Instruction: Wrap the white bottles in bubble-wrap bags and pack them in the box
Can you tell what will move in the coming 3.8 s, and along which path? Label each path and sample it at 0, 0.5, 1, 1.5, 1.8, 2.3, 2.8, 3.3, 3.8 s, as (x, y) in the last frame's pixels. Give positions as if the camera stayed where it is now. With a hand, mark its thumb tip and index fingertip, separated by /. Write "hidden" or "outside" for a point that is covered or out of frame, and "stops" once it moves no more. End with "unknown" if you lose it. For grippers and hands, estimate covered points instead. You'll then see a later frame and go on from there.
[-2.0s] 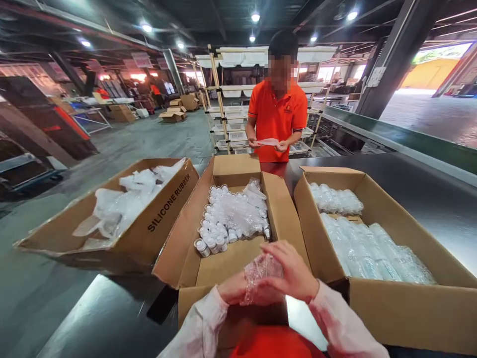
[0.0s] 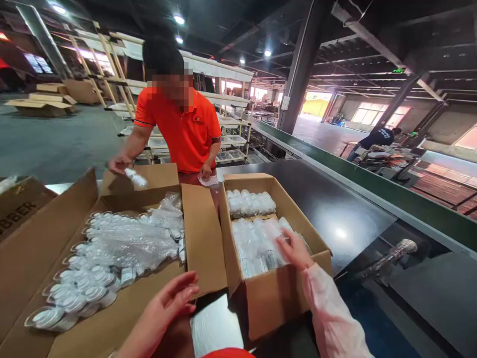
bubble-wrapped white bottle: (279, 242) (252, 236) (214, 228) stops
bunch of bubble-wrap bags: (134, 239) (134, 239) (134, 239) (123, 237) (136, 247) (122, 285) (143, 269) stops
small white bottle: hidden hidden hidden hidden hidden hidden hidden (72, 298) (113, 316)
bubble-wrap bag: hidden hidden hidden hidden hidden hidden (143, 260) (143, 280) (134, 280)
left hand: (195, 286)/(196, 273) (156, 298)/(158, 301) (103, 259)/(94, 253) (103, 221)/(103, 226) (112, 237)/(122, 241) (97, 257)/(109, 261) (99, 277)/(106, 270) (85, 300)/(92, 288) (110, 307)/(113, 326)

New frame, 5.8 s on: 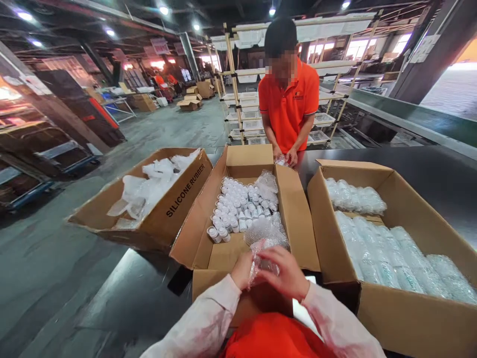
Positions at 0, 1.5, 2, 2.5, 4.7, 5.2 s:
small white bottle: (261, 265) (291, 270) (448, 284) hidden hidden hidden
bubble-wrap bag: (262, 261) (291, 268) (448, 284) hidden hidden hidden
small white bottle: hidden hidden hidden hidden (261, 257) (270, 262)
left hand: (273, 269)/(272, 254) (284, 262)/(288, 258) (269, 251)/(267, 252) (261, 240)/(257, 236) (256, 269)/(260, 256) (266, 274)/(269, 258)
right hand: (258, 271)/(255, 254) (301, 284)/(296, 255) (442, 277)/(449, 281) (328, 233)/(327, 229) unknown

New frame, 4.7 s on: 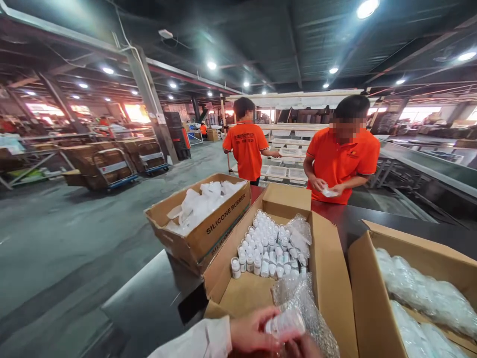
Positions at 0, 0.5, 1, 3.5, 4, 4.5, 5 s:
small white bottle: (285, 325) (294, 339) (288, 329) (291, 334) (294, 344) outside outside
bubble-wrap bag: hidden hidden (310, 314) (295, 338) outside outside outside
left hand: (279, 340)/(283, 324) (287, 356)/(293, 333) (291, 324)/(295, 326) (280, 316)/(283, 319) (287, 337)/(288, 336) (298, 344)/(298, 346) (322, 345)/(314, 329)

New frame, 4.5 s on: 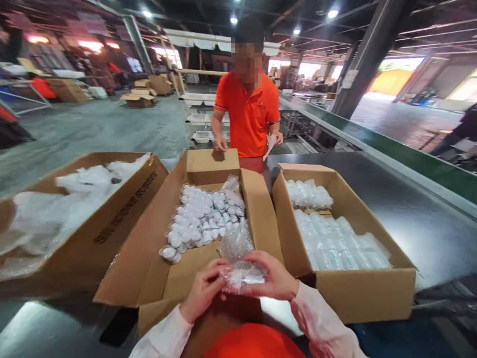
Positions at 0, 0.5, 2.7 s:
small white bottle: (244, 275) (283, 249) hidden
bubble-wrap bag: (244, 275) (283, 249) hidden
left hand: (231, 275)/(234, 274) (248, 263)/(246, 255) unknown
right hand: (243, 291)/(241, 264) (287, 264)/(284, 243) (240, 243)/(237, 244)

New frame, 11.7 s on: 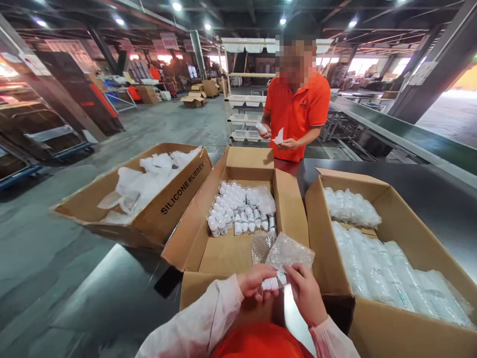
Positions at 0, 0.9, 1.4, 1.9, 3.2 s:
small white bottle: (273, 283) (272, 249) (266, 262) (266, 290) (280, 283)
bubble-wrap bag: (289, 258) (280, 244) (269, 261) (264, 304) (280, 283)
left hand: (279, 275)/(281, 281) (281, 257)/(280, 254) unknown
right hand: (292, 276)/(283, 267) (271, 286)/(259, 276) (250, 298)/(239, 294) (277, 293)/(273, 282) (285, 302)/(282, 275)

